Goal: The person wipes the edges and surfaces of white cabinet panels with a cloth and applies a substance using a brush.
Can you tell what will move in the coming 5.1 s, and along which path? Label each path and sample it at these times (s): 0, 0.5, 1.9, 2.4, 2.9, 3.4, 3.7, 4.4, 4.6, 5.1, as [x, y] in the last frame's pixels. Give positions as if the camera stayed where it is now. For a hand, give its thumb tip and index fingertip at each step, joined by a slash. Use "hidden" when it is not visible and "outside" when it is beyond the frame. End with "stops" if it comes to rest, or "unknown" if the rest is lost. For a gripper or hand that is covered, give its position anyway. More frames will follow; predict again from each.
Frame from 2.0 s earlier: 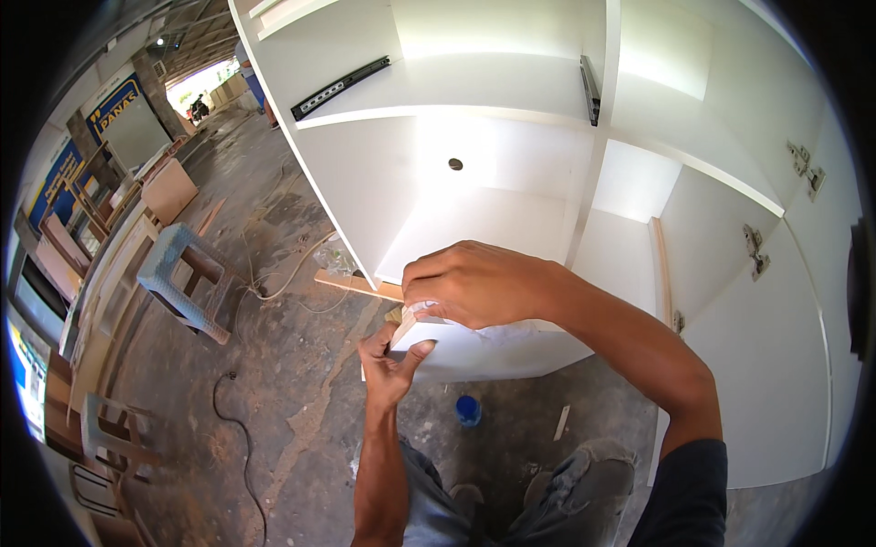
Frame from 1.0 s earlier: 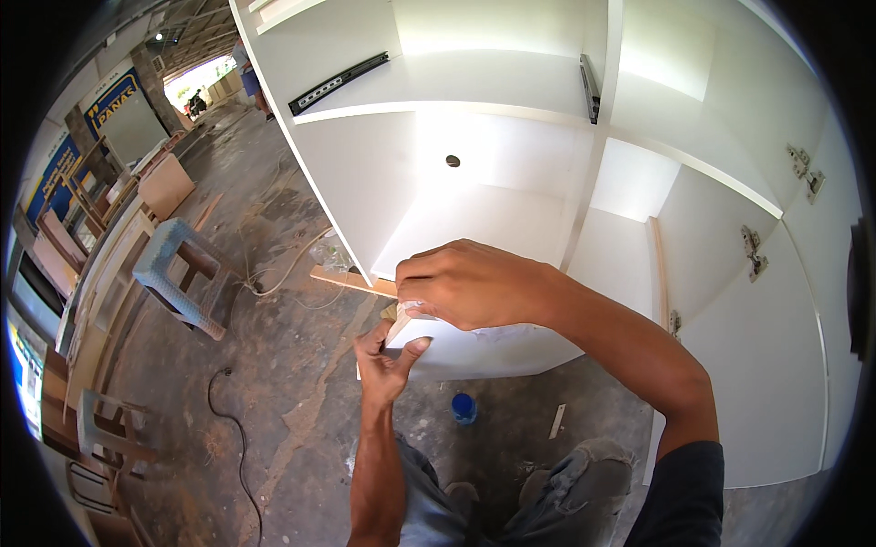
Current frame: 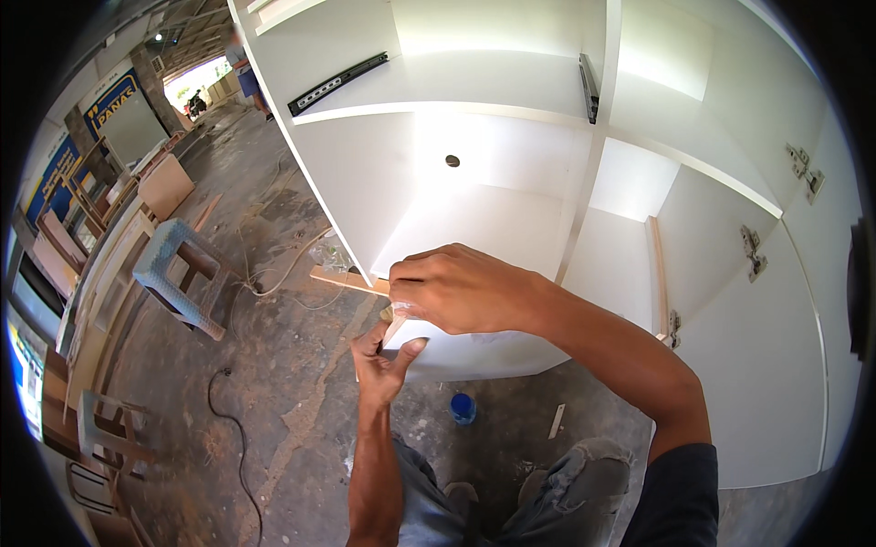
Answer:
white plywood cabinet panel: [465, 349] [468, 349] [516, 341] [510, 348] [510, 346] [496, 343] stops
crumpled white cloth: [405, 308] [411, 305] [470, 322] [456, 327] [467, 333] [441, 336] [441, 334] [442, 339] [443, 339] [449, 340]
left hand: [423, 339]/[412, 333] [424, 339]/[412, 337] [390, 311]/[381, 310] [347, 315]/[344, 325] [375, 329]/[396, 297] [386, 325]/[407, 302] stops
right hand: [408, 317]/[414, 303] [410, 317]/[412, 304] [445, 340]/[460, 303] [436, 348]/[447, 308] [434, 345]/[442, 313] [426, 345]/[421, 334] [426, 343]/[421, 332] [436, 344]/[428, 336] stops

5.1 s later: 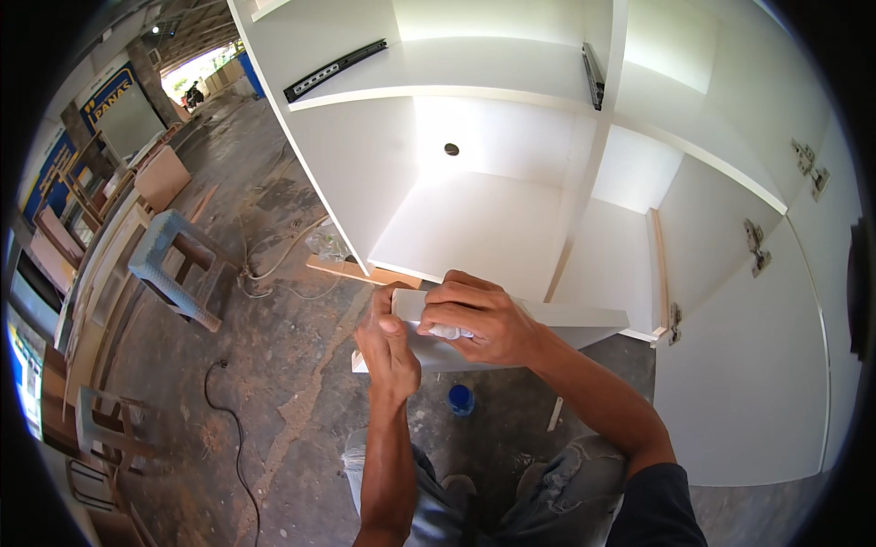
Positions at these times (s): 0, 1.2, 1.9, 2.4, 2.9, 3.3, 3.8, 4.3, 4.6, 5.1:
white plywood cabinet panel: [493, 335] [493, 334] [487, 335] [483, 334] [479, 335] [510, 327] [484, 329] [453, 335] [466, 331] [459, 335]
crumpled white cloth: [446, 331] [442, 337] [439, 338] [511, 336] [439, 339] [372, 340] [513, 342] [582, 339] [606, 337] [642, 311]
left hand: [387, 317]/[408, 296] [390, 313]/[411, 296] [382, 313]/[403, 291] [413, 336]/[402, 285] [392, 335]/[387, 293] [383, 331]/[373, 298] [359, 302]/[363, 287] [315, 309]/[311, 285] [315, 307]/[308, 284] [282, 328]/[292, 296]
right hand: [430, 336]/[425, 324] [444, 328]/[425, 323] [440, 330]/[429, 325] [506, 342]/[518, 290] [558, 324]/[563, 295] [380, 351]/[381, 297] [575, 314]/[581, 294] [558, 314]/[565, 293] [610, 326]/[614, 319] [558, 338]/[566, 318]

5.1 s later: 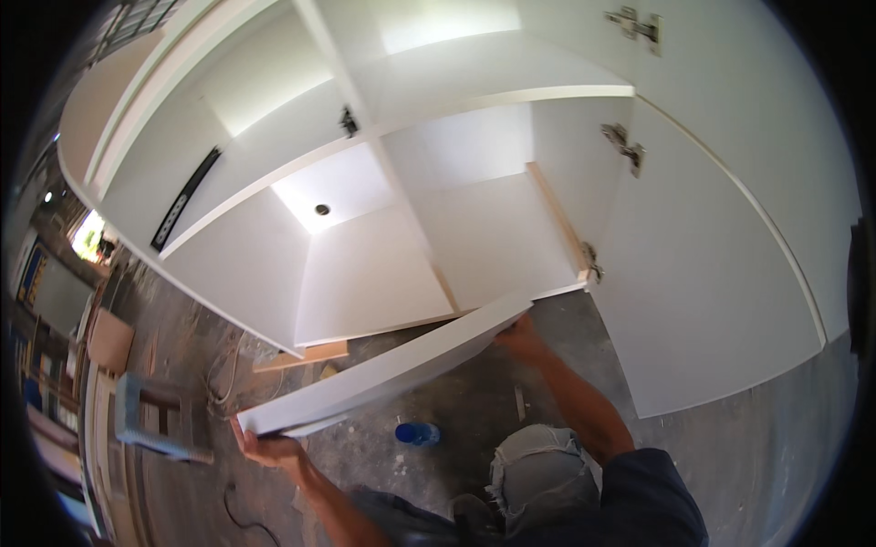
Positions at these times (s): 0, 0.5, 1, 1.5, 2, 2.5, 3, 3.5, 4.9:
white plywood cabinet panel: [390, 376] [427, 254] [429, 289] [425, 331] [390, 347] [386, 353] [386, 350] [386, 352] [325, 383]
crumpled white cloth: [543, 277] [526, 156] [397, 254] [344, 299] [546, 227] [451, 284] [436, 298] [447, 328] [448, 356]
left hand: [244, 433]/[241, 403] [278, 393]/[289, 365] [288, 375]/[252, 354] [336, 328]/[330, 268] [300, 358]/[301, 316] [397, 314]/[376, 306] [394, 320]/[352, 321] [383, 324]/[347, 320] [193, 367]/[191, 368]
right hand: [493, 332]/[493, 310] [497, 202]/[470, 153] [368, 273]/[365, 242] [365, 317]/[373, 299] [578, 210]/[557, 188] [447, 303]/[462, 262] [420, 346]/[443, 309] [438, 351]/[453, 318] [448, 373]/[453, 347]

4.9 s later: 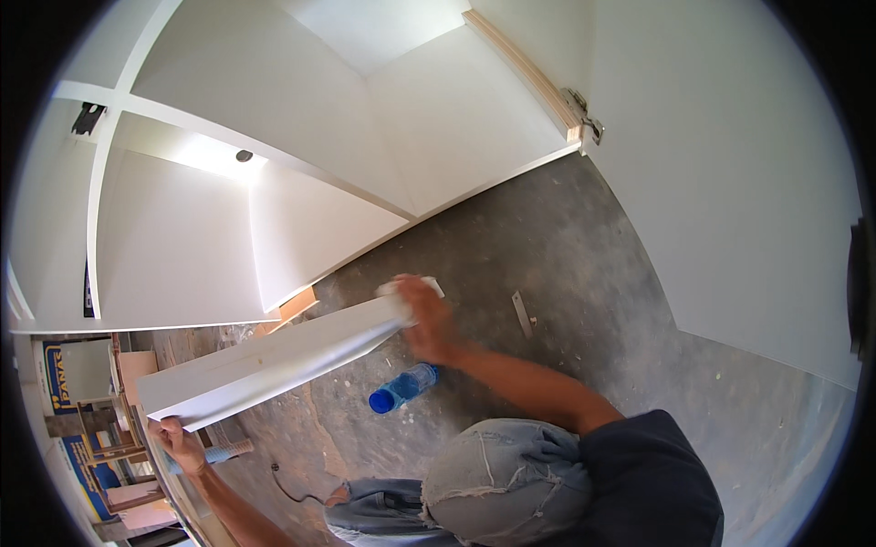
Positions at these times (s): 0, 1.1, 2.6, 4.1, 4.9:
white plywood cabinet panel: [290, 361] [298, 327] [299, 262] stops
crumpled white cloth: [396, 297] [269, 270] [473, 342] [425, 350] [428, 356]
plastic bottle with blue cap: [405, 387] [405, 387] [405, 387] [383, 424] [375, 426]
left hand: [162, 418]/[164, 418] [253, 303]/[235, 313] [408, 412]/[376, 358] [408, 420]/[386, 395] [396, 416]/[376, 402]
right hand: [406, 316]/[396, 285] [276, 292]/[255, 226] [473, 347]/[467, 331] [425, 364]/[419, 328] [442, 375]/[420, 337]

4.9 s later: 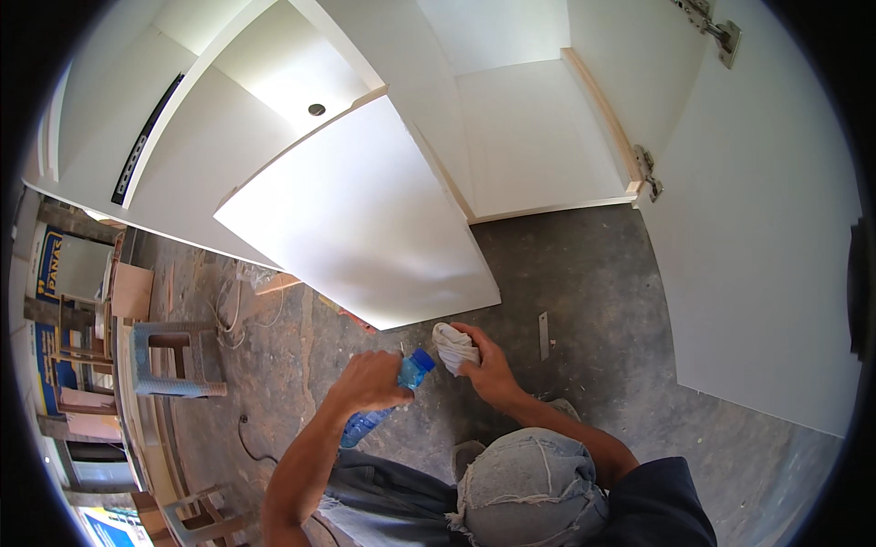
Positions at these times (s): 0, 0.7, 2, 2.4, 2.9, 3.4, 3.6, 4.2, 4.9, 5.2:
white plywood cabinet panel: [364, 219] [364, 219] [374, 244] [371, 278] [369, 282] [362, 281] [367, 272] [361, 282] stops
crumpled white cloth: [454, 347] [447, 349] [501, 253] [442, 249] [434, 250] [405, 222] [487, 278] [387, 193] [386, 200] [422, 218]
plastic bottle with blue cap: [386, 399] [412, 399] [430, 405] stops
left hand: [407, 396]/[390, 377] [426, 408]/[423, 378] [346, 234]/[297, 220] [333, 279]/[285, 264] [335, 284]/[281, 270] [334, 282]/[287, 269] [335, 276]/[289, 267] [340, 286]/[293, 271] [343, 282]/[291, 270] [335, 278]/[287, 266]
right hand: [462, 369]/[452, 327] [457, 375]/[440, 336] [491, 268]/[508, 241] [437, 295]/[443, 254] [441, 294]/[441, 255] [419, 281]/[420, 232] [478, 297]/[475, 267] [400, 261]/[396, 201] [403, 264]/[391, 206] [435, 268]/[425, 221]

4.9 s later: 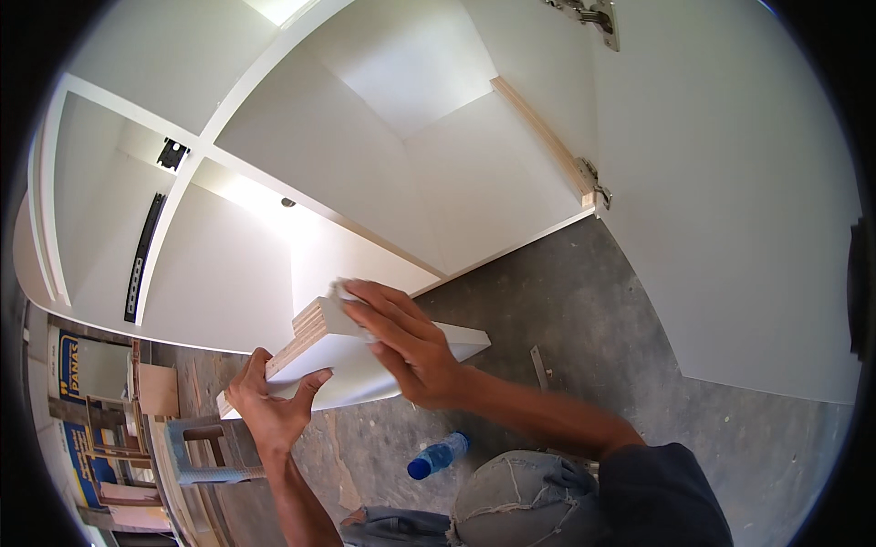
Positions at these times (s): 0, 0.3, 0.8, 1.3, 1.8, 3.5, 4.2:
crumpled white cloth: [342, 298] [380, 303] [326, 285] [358, 290] [409, 318] [437, 309] [436, 310]
left hand: [329, 368]/[286, 366] [323, 366]/[282, 363] [330, 360]/[284, 357] [329, 356]/[284, 358] [353, 352]/[294, 312] stops
right hand: [371, 346]/[346, 304] [402, 342]/[382, 305] [365, 333]/[343, 291] [379, 331]/[373, 302] [405, 335]/[410, 317] [420, 323]/[424, 311] [417, 324]/[423, 314]

